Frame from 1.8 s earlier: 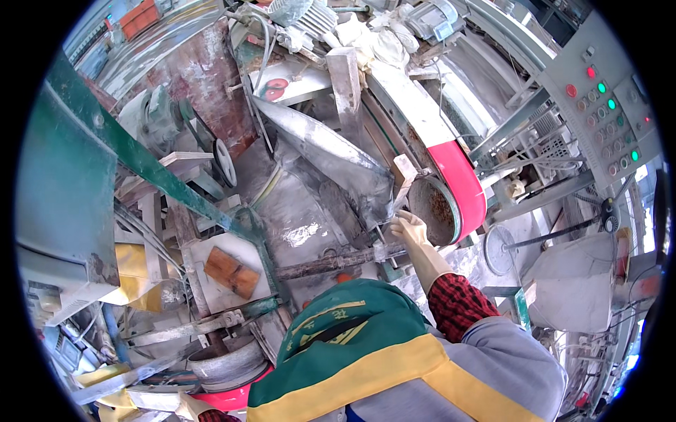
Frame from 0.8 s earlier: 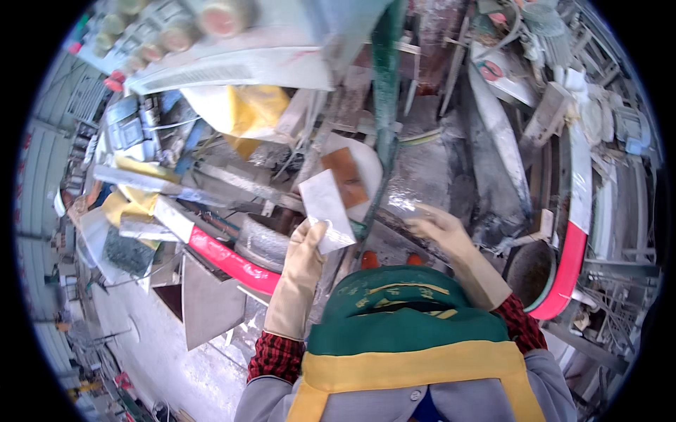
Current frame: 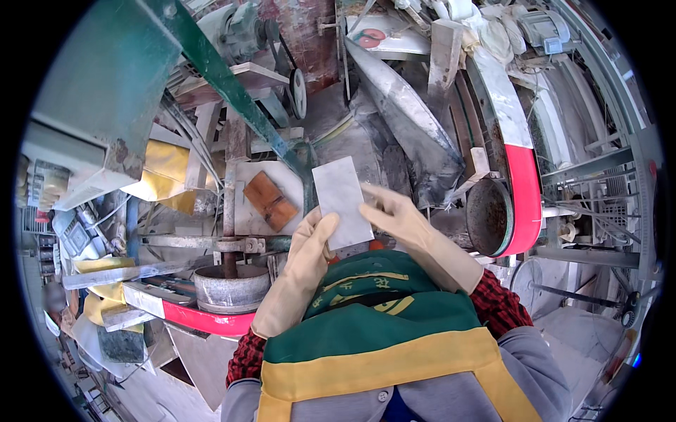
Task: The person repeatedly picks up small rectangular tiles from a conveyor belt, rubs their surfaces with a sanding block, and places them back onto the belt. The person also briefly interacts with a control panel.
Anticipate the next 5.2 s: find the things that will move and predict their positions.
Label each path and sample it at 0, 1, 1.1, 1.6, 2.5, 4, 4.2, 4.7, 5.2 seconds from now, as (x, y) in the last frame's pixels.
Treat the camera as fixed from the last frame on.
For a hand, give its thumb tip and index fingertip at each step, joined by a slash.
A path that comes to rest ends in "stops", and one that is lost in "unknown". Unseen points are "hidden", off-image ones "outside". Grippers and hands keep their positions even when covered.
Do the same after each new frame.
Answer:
small white marble tile: (342, 203) (503, 158) (514, 159) (512, 151) (517, 138) stops
small white marble tile: hidden hidden hidden hidden hidden (181, 289) (251, 235) (376, 218) (426, 204)
left hand: (335, 221)/(345, 210) (390, 223)/(389, 206) (353, 215)/(347, 203) (305, 230)/(305, 223) (196, 268)/(193, 270) (182, 297)/(189, 288) (244, 250)/(253, 243) (357, 223)/(368, 220) (399, 216)/(403, 203)
right hand: (362, 211)/(358, 187) (493, 170)/(495, 164) (505, 164)/(508, 162) (507, 159)/(510, 157) (415, 198)/(415, 181) (389, 201)/(386, 186) (346, 213)/(339, 194) (380, 172)/(380, 148) (421, 223)/(410, 194)

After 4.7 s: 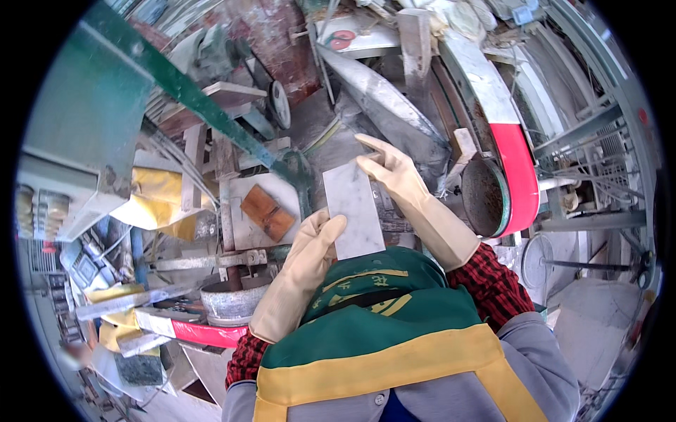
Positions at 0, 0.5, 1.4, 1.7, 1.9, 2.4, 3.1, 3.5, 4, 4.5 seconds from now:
small white marble tile: (353, 210) (398, 189) (497, 137) (507, 128) (508, 130) (502, 117) stops
small white marble tile: hidden hidden hidden hidden hidden (170, 325) (177, 328) (170, 328) (173, 328) (253, 240)
left hand: (340, 219)/(353, 215) (379, 206)/(385, 193) (389, 215)/(378, 186) (300, 233)/(297, 226) (293, 240)/(290, 234) (212, 283)/(211, 280) (194, 316)/(187, 334) (188, 316)/(181, 337) (179, 334)/(185, 332) (272, 254)/(283, 245)
right hand: (359, 166)/(357, 144) (406, 210)/(393, 184) (484, 153)/(487, 143) (495, 133)/(499, 134) (493, 135)/(498, 136) (511, 161)/(509, 147) (437, 161)/(436, 152) (443, 183)/(442, 173) (414, 181)/(414, 171) (295, 243)/(281, 196)

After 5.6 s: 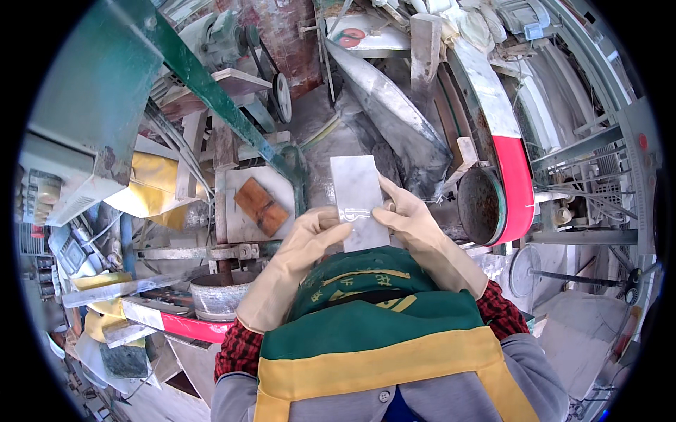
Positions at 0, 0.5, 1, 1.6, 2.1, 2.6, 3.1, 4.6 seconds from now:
small white marble tile: (359, 203) (410, 188) (505, 147) (506, 144) (510, 133) stops
left hand: (350, 228)/(355, 219) (391, 193)/(381, 170) (298, 228)/(295, 218) (242, 243)/(243, 239) (181, 279)/(177, 280) (201, 259)/(202, 256) (274, 197)/(275, 195) (391, 190)/(391, 177)
right hand: (375, 214)/(372, 178) (419, 199)/(417, 173) (498, 152)/(511, 155) (509, 160)/(512, 157) (418, 183)/(420, 170) (416, 208)/(417, 192) (408, 210)/(408, 194) (412, 201)/(406, 173)

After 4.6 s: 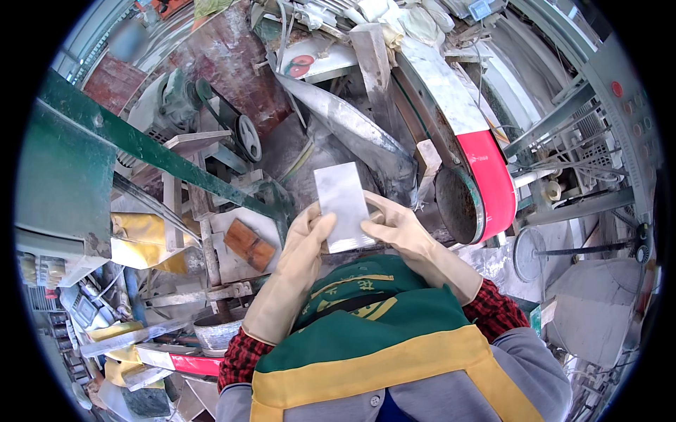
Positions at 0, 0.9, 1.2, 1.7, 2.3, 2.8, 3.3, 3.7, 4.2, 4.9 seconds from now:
small white marble tile: (344, 207) (471, 140) (478, 136) (473, 129) stops
small white marble tile: hidden hidden hidden (161, 353) (168, 360) (166, 360) (197, 331) (285, 279) (376, 248) (492, 199)
left hand: (335, 220)/(339, 205) (344, 227)/(334, 203) (268, 261)/(265, 252) (225, 299)/(227, 294) (183, 342)/(179, 361) (181, 349)/(175, 367) (208, 343)/(209, 333) (300, 285)/(314, 273) (363, 261)/(372, 243) (453, 215)/(449, 187)
right hand: (362, 225)/(357, 196) (460, 150)/(469, 142) (465, 149)/(474, 150) (500, 148)/(499, 144) (329, 183)/(331, 167) (355, 212)/(352, 199) (315, 255)/(313, 240) (320, 263)/(328, 223) (382, 273)/(382, 239) (463, 216)/(458, 205)

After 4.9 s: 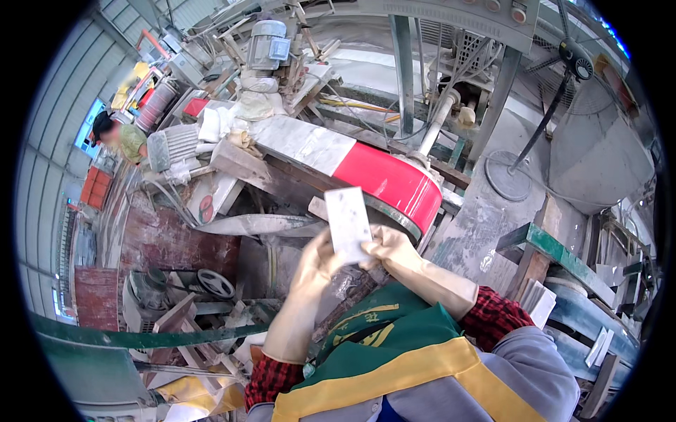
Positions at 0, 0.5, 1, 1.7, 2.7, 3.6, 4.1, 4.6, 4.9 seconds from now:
small white marble tile: (349, 225) (356, 161) (353, 161) hidden (341, 155) stops
small white marble tile: hidden hidden hidden outside hidden (291, 283) (303, 256) (331, 198) (359, 163)
left hand: (345, 254)/(336, 230) (307, 324)/(305, 317) (281, 360)/(280, 354) outside outside (293, 299)/(299, 286) (306, 275)/(303, 264) (328, 273)/(325, 263) (296, 295)/(294, 289)
right hand: (363, 242)/(360, 234) (351, 179)/(370, 165) (366, 165)/(370, 159) (309, 268)/(305, 260) (324, 298)/(318, 291) (289, 244)/(286, 223) (324, 269)/(310, 252) (340, 215)/(338, 194) (357, 177)/(366, 159)

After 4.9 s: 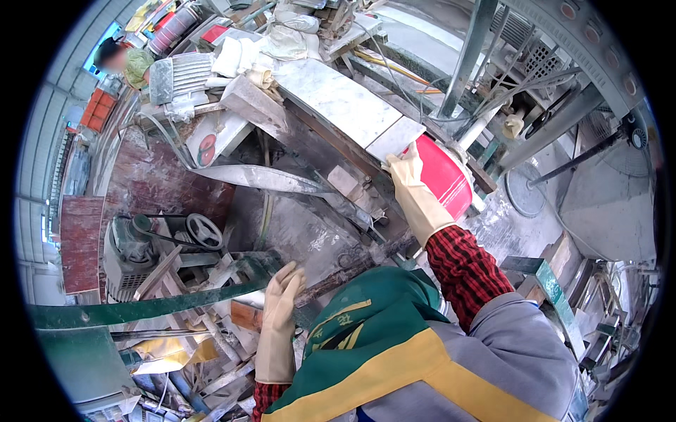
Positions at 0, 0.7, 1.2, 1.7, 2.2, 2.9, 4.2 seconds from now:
left hand: (297, 277)/(294, 266) (253, 343)/(254, 338) (249, 417)/outside (258, 414)/outside (256, 409)/(250, 418) (258, 408)/(254, 416) (265, 408)/(256, 416)
right hand: (390, 155)/(403, 136) (383, 163)/(392, 144) (307, 288)/(299, 279) (129, 294)/(107, 266) (118, 279)/(111, 267) (118, 280)/(109, 270) (119, 282)/(109, 264)

